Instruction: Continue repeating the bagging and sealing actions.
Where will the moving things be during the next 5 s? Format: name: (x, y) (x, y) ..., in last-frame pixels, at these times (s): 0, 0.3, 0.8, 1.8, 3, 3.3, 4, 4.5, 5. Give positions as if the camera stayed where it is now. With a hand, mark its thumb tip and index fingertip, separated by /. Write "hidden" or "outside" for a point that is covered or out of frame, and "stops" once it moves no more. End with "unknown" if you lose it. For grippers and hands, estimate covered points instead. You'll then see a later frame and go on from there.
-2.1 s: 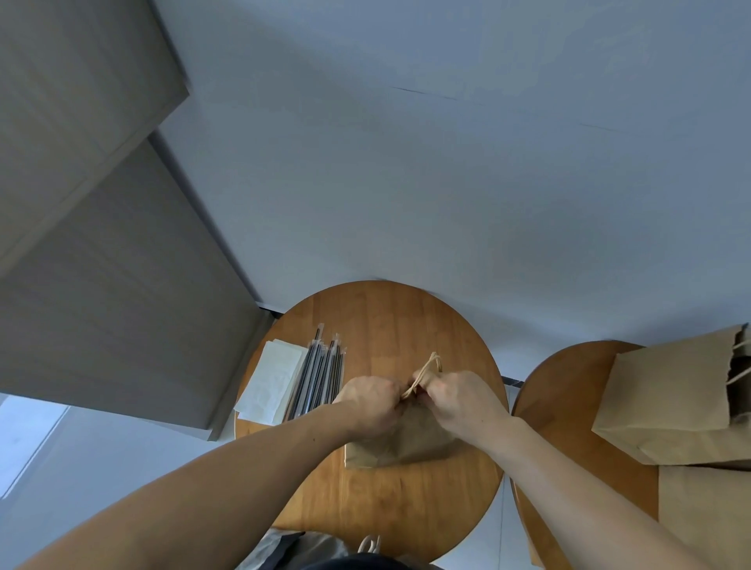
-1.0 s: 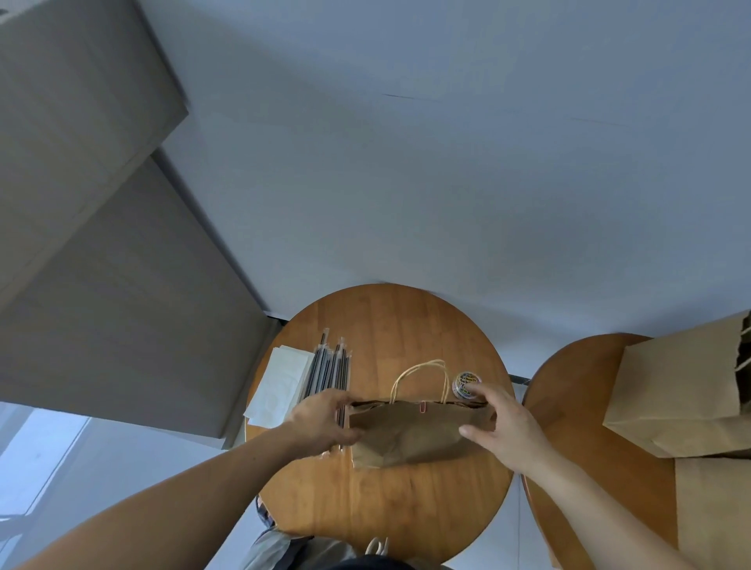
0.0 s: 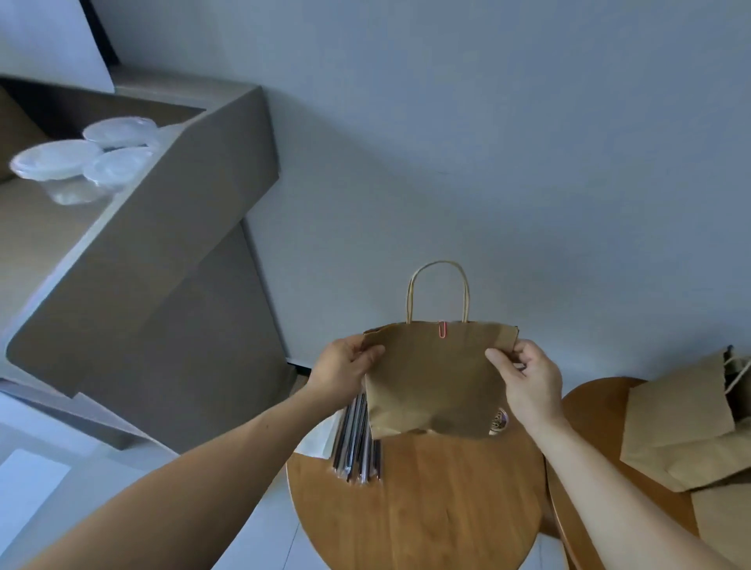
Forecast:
brown paper bag with red clip: (437, 378) (393, 300) (238, 172) outside (29, 137) (33, 135) outside outside hidden
left hand: (379, 346)/(384, 348) (292, 250)/(304, 259) outside outside outside outside (25, 58)/outside (315, 187)/(302, 133) (472, 299)/(471, 256)
right hand: (488, 352)/(494, 353) (456, 255)/(460, 258) outside outside outside outside (119, 83)/(151, 50) (347, 198)/(375, 163) (494, 328)/(528, 301)

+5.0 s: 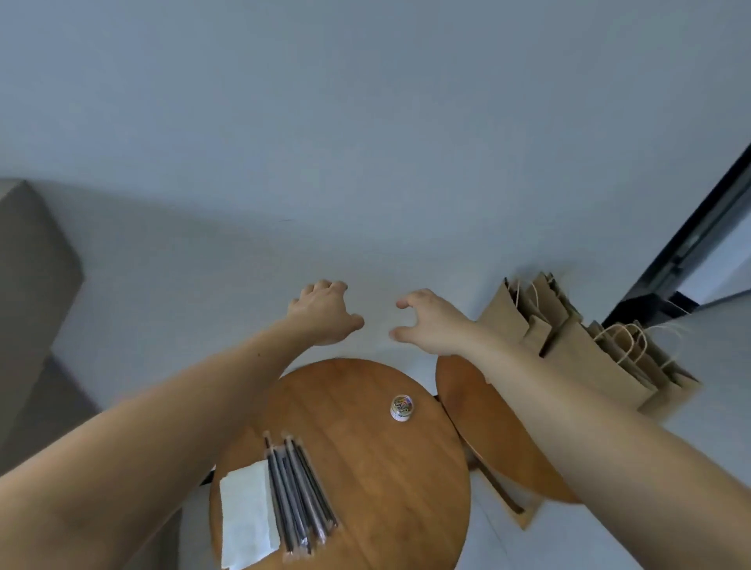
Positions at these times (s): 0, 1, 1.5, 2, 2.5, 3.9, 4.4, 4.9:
brown paper bag with handles: (510, 320) (532, 312) (540, 303) (490, 300) (388, 428) (403, 433) (391, 430) (391, 430)
left hand: (359, 316)/(340, 282) (467, 325)/(449, 306) (474, 312)/(455, 295) (440, 300)/(408, 299) (367, 409)/(347, 409) (386, 454)/(350, 435) (330, 397)/(306, 369) (221, 322)/(185, 281)
right hand: (387, 331)/(397, 300) (539, 321)/(549, 325) (544, 307)/(539, 310) (486, 307)/(484, 310) (404, 416)/(408, 425) (403, 436)/(405, 420) (389, 378)/(377, 356) (276, 318)/(266, 288)

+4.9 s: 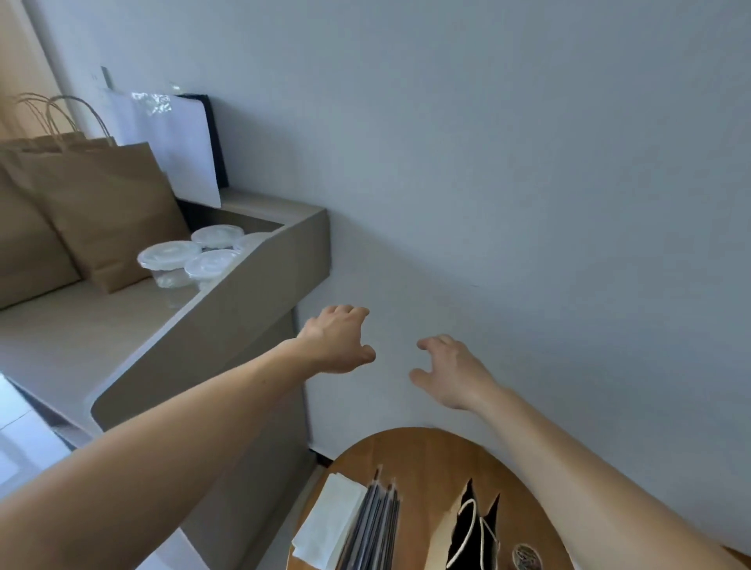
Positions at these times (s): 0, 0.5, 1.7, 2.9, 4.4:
brown paper bag with handles: (465, 535) (465, 535) (465, 535) (465, 535) (473, 565)
clear lidded plastic cup: (210, 268) (210, 268) (189, 268) (481, 401) outside
left hand: (368, 346)/(365, 304) (211, 250)/(211, 216) (144, 255)/(144, 225) (437, 411)/(440, 373) (423, 549)/outside
right hand: (411, 367)/(421, 338) (262, 254)/(275, 228) (170, 267)/(202, 225) (468, 403)/(498, 350) outside/(456, 532)

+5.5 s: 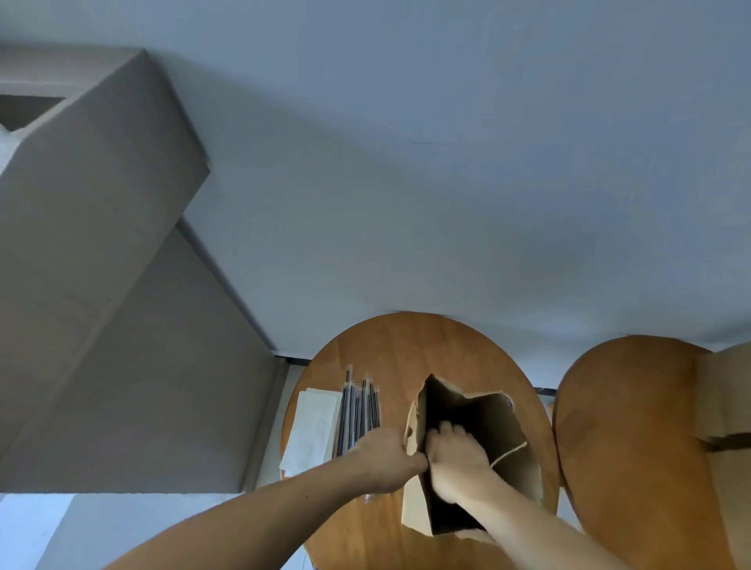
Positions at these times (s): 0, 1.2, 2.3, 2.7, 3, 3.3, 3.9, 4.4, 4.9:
brown paper bag with handles: (469, 461) (450, 465) stops
white paper napkin: (311, 431) (310, 429) (322, 433) (322, 440) (320, 443) (310, 453) (321, 435) (341, 372) (420, 337)
wrapped black straw: hidden hidden hidden hidden hidden (362, 434) (354, 408) (344, 358) (418, 340)
left hand: (429, 459)/(416, 451) (294, 402)/(287, 415) (284, 432)/(284, 430) (312, 419)/(314, 427) (311, 433)/(310, 429) (303, 440)/(303, 435) (316, 418)/(314, 408) (351, 366)/(353, 355) (418, 341)/(431, 334)
right hand: (437, 466)/(431, 438) (328, 423)/(332, 433) (327, 448)/(332, 441) (325, 441)/(318, 434) (361, 452)/(368, 451) (361, 459)/(364, 461) (351, 435)/(350, 438) (349, 403)/(347, 402) (416, 358)/(422, 341)

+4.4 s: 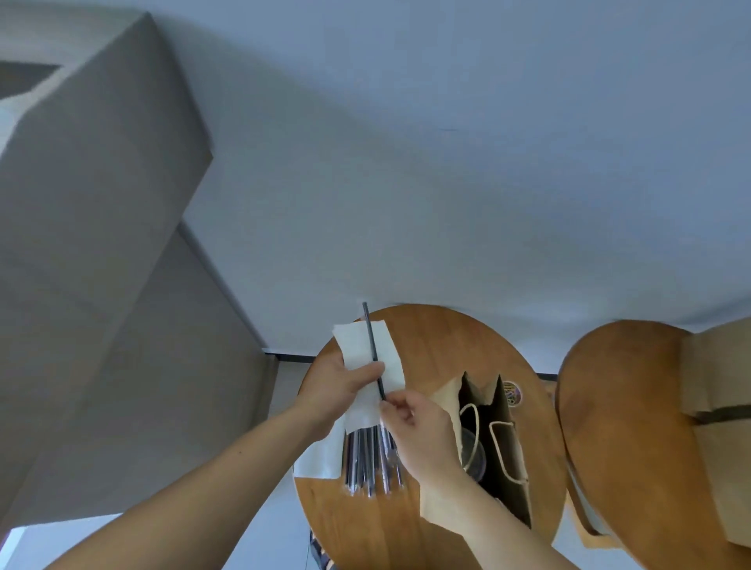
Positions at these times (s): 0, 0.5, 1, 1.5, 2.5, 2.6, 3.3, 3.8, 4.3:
white paper napkin: (368, 370) (472, 334) (545, 330) (488, 349) (474, 448) (467, 452) (454, 452) (473, 471) (480, 479)
wrapped black straw: (374, 356) (474, 336) (543, 334) (484, 359) (473, 445) (469, 454) (456, 458) hidden hidden
left hand: (386, 364)/(381, 352) (477, 338)/(482, 329) (470, 358)/(467, 330) (470, 448)/(449, 453) (424, 439)/(436, 452) (427, 441)/(438, 451) (425, 452)/(436, 456) (458, 442)/(451, 445) (478, 464)/(457, 429)
right hand: (383, 402)/(379, 401) (477, 356)/(478, 338) (535, 339)/(539, 336) (488, 369)/(481, 359) (480, 460)/(474, 453) (477, 470)/(469, 466) (462, 444)/(467, 443) (463, 424)/(465, 419) (507, 414)/(513, 423)

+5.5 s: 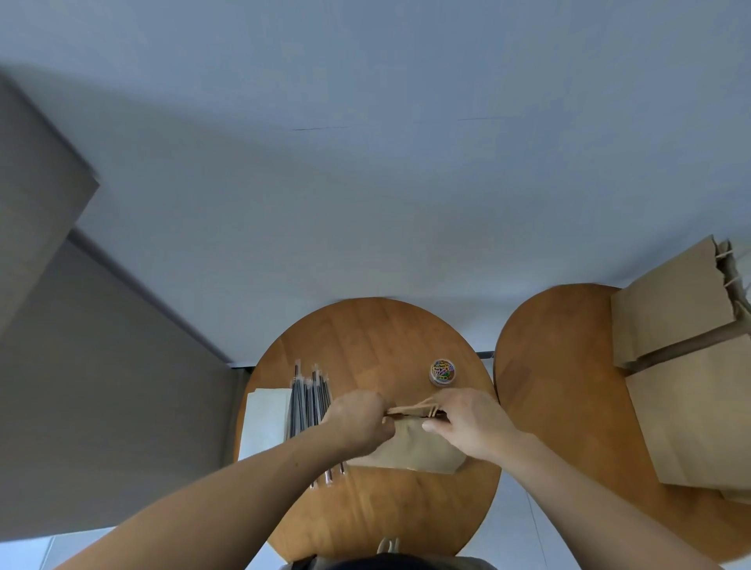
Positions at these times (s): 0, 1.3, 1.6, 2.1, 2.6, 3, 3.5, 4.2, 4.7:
brown paper bag with handles: (408, 442) (423, 419) (422, 419) (423, 419) (421, 426) (416, 430) (410, 435) stops
yellow paper clip: hidden hidden hidden hidden hidden (440, 341) (433, 366) (433, 383) (426, 393)
left hand: (385, 418)/(386, 422) (394, 392)/(393, 398) (394, 392)/(393, 398) (396, 392)/(395, 398) (396, 396)/(390, 404) (401, 393)/(391, 400) stops
right hand: (420, 419)/(424, 414) (442, 374)/(452, 384) (444, 374)/(450, 382) (446, 374)/(450, 375) (438, 355)/(442, 355) (431, 349)/(431, 332) (428, 375)/(430, 359) (424, 396)/(424, 377) (424, 388)/(422, 382)

